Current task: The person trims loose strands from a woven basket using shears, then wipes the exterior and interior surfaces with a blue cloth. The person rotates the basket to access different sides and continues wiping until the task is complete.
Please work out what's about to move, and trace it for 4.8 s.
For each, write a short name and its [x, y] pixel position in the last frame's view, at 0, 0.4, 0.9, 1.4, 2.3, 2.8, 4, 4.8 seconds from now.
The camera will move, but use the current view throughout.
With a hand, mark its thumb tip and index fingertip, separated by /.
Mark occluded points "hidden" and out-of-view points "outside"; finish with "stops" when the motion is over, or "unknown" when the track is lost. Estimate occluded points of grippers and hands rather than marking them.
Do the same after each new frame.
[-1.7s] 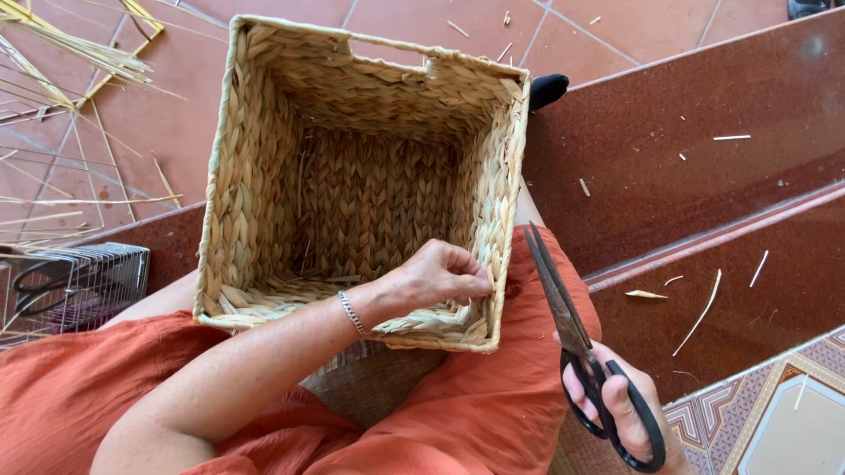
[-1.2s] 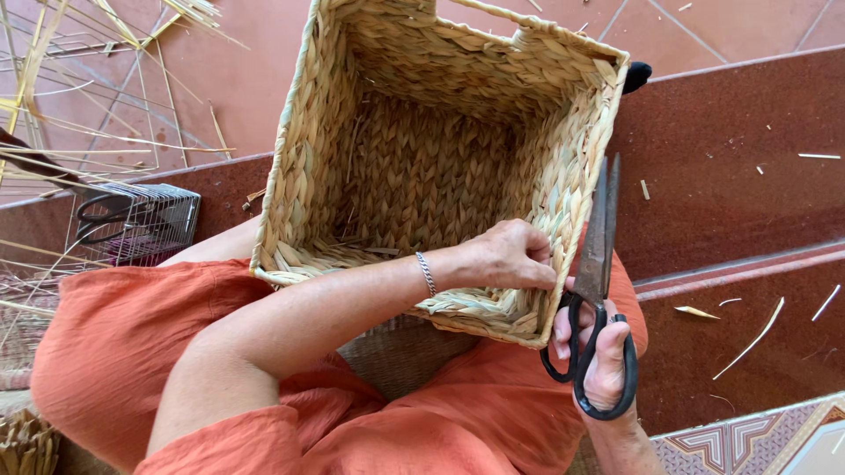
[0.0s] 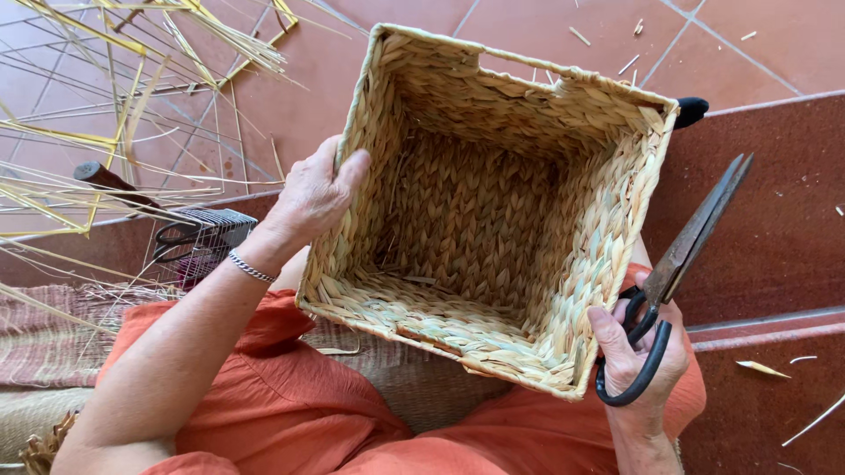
square woven basket: [486, 211] [488, 216] [505, 204] [495, 217] [524, 220] [526, 221] [527, 214] [528, 210]
black-handled shears: [659, 286] [650, 311] [650, 297] [606, 286] [435, 304] [412, 295] [404, 287] [408, 287]
left hand: [358, 158]/[349, 152] [344, 166]/[338, 161] [396, 227]/[411, 211] [389, 275]/[390, 273] [399, 265]/[401, 263] [400, 261]/[402, 258] [400, 256]/[401, 253] [405, 256]/[408, 254]
right hand: [595, 314]/[635, 284] [585, 331]/[630, 304] [584, 313]/[628, 288] [574, 347]/[622, 268] [417, 314]/[455, 308] [395, 305]/[433, 305] [390, 296]/[424, 305] [393, 298]/[429, 311]

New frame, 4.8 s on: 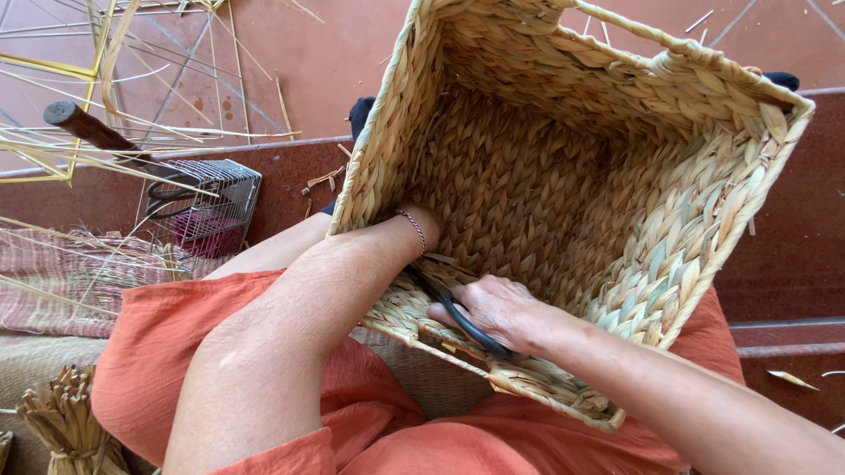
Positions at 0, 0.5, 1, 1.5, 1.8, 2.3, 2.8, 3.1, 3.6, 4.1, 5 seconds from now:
square woven basket: [565, 198] [544, 215] [494, 210] [499, 208] [518, 205] [567, 198] [580, 257] [711, 423] outside outside [795, 355]
black-handled shears: [442, 294] [680, 329] [663, 355] [680, 343] [697, 342] outside outside hidden hidden outside outside
left hand: [422, 240]/[424, 237] [435, 243]/[437, 236] [440, 254]/[436, 250] [532, 298]/[524, 283] [512, 260]/[504, 262] [437, 150]/[406, 36] [406, 237]/[402, 182] [363, 390]/[353, 326] [533, 438]/[541, 386] outside [752, 382]/[730, 374]
right hand: [428, 310]/[465, 320] [665, 403]/[700, 330] [659, 427]/[704, 343] [669, 419]/[715, 330] [696, 395]/[727, 298] [802, 262]/outside outside unknown

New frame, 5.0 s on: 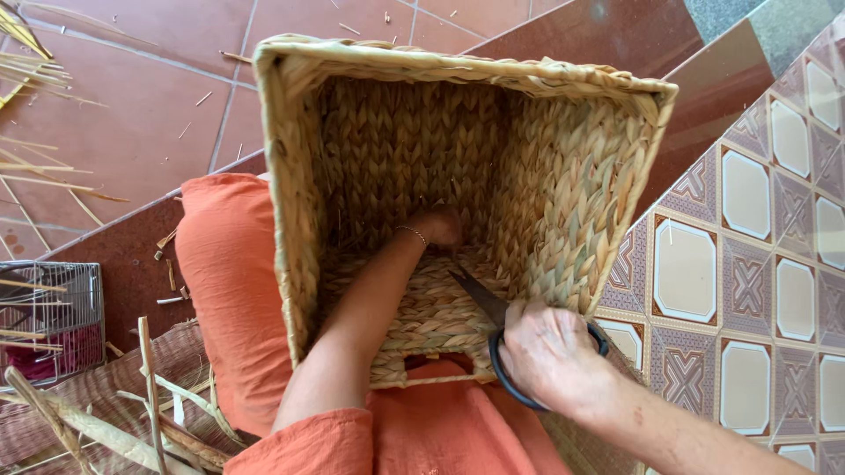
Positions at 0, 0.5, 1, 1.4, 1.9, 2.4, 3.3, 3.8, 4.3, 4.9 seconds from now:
square woven basket: [456, 211] [493, 200] [492, 197] [461, 211] [430, 196] [417, 183] [393, 213] [362, 207] [386, 159] [343, 107]
black-handled shears: [502, 317] [475, 286] [468, 279] [483, 317] [673, 276] [634, 147] [566, 251] [562, 282] stops
left hand: [450, 237]/[443, 242] [458, 234]/[461, 225] [454, 228]/[457, 225] [447, 199]/[448, 193] [412, 213]/[420, 203] [296, 219]/[265, 155] [269, 77]/[254, 14] outside/[225, 26] outside [228, 131]/[197, 110]
right hand: [505, 338]/[529, 328] [471, 310]/[511, 298] [459, 293]/[495, 307] [480, 339]/[512, 321] [670, 314]/[651, 269] [629, 195]/[599, 148] [547, 260]/[561, 256] [545, 203]/[539, 194] [543, 112]/[491, 101] [462, 144]/[445, 132]

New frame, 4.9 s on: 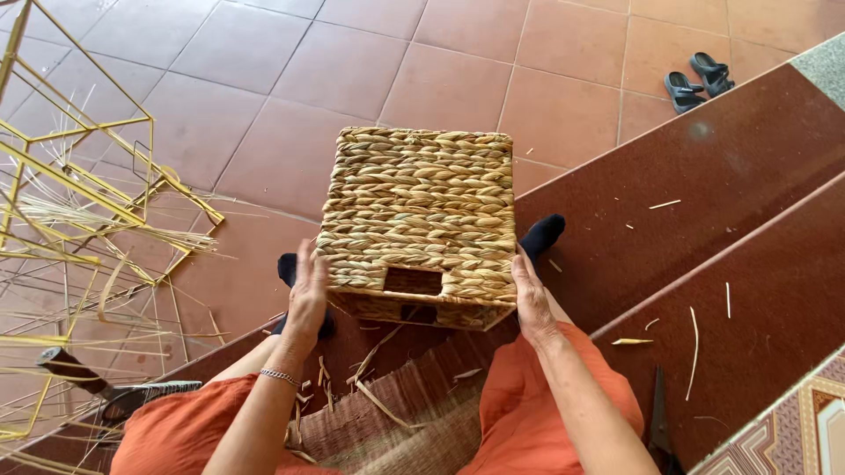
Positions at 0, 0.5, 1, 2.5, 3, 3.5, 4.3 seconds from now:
square woven basket: [419, 224] [401, 248] [423, 220] [406, 261] [408, 278] [388, 278] [416, 275]
left hand: [319, 260]/[306, 241] [317, 207]/[304, 208] [334, 229]/[312, 194] [276, 321]/[296, 317] [336, 348]/[358, 339] [300, 338]/[273, 309] [308, 324]/[285, 302]
right hand: [521, 258]/[513, 241] [515, 209]/[508, 207] [509, 233]/[520, 188] [448, 356]/[481, 278] [341, 425]/[346, 358] [651, 393]/[661, 386] [630, 429]/[645, 422]

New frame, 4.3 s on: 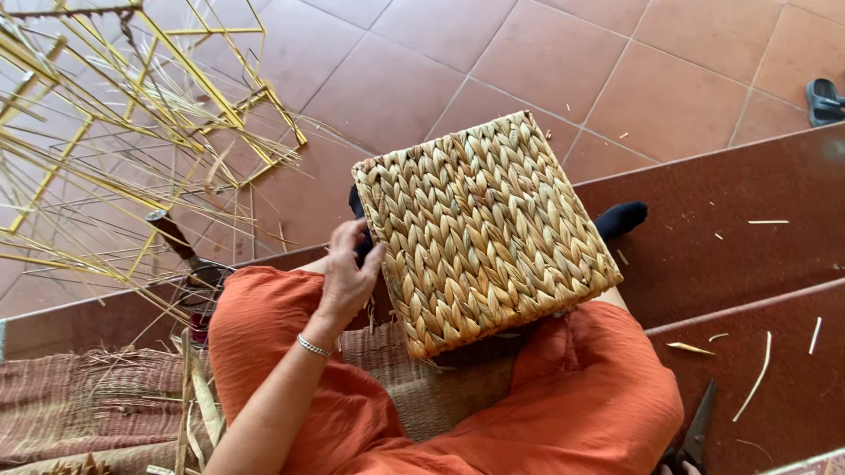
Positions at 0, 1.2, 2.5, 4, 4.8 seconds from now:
square woven basket: [485, 235] [460, 230] [442, 236] stops
black-handled shears: [692, 442] [515, 156] [471, 211] [369, 240] hidden
left hand: [383, 248]/[368, 224] [446, 269]/[443, 231] [349, 219]/[341, 206] [430, 179]/[423, 175] outside
right hand: [664, 442]/[684, 442] [593, 321]/[586, 271] [555, 330]/[573, 260] [423, 246]/[414, 209] [396, 233]/[399, 205]

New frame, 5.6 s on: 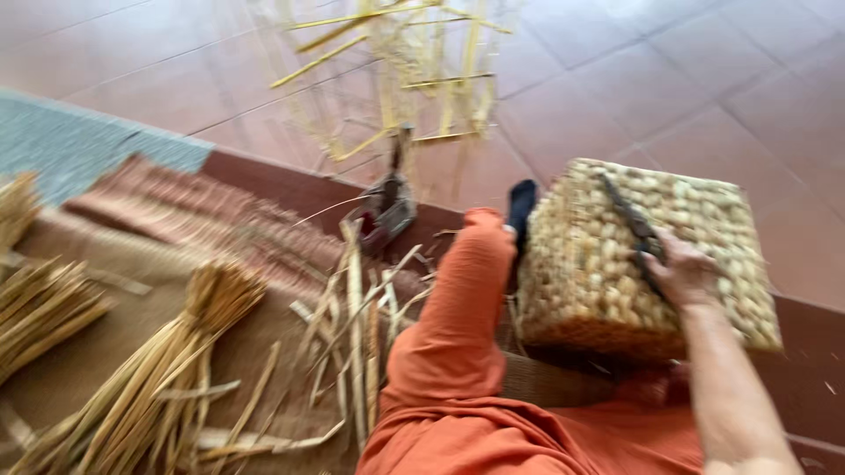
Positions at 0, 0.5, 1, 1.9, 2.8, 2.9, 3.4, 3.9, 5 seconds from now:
square woven basket: [647, 264] [647, 264] [647, 264] [647, 264] [668, 260] [674, 259] [680, 248] [650, 268] [653, 247]
black-handled shears: [642, 235] outside outside outside stops
blue cloth: hidden [512, 253] [645, 261] [627, 322] [656, 342] [669, 341] [750, 313] [741, 310] [736, 291]
left hand: [113, 347]/[103, 337] [456, 233]/[458, 212] [621, 217]/[637, 192] [571, 303]/[581, 287] [617, 188]/[602, 155] [618, 176]/[595, 143] [599, 205]/[585, 193] [591, 282]/[570, 234] [559, 288]/[553, 232]
right hand: [643, 254]/[659, 225] [827, 473]/outside outside [674, 352]/[671, 323] [692, 350]/[691, 335] [699, 355]/[692, 339] [785, 317]/[783, 301] [688, 307]/[738, 296] [721, 301]/[731, 290]

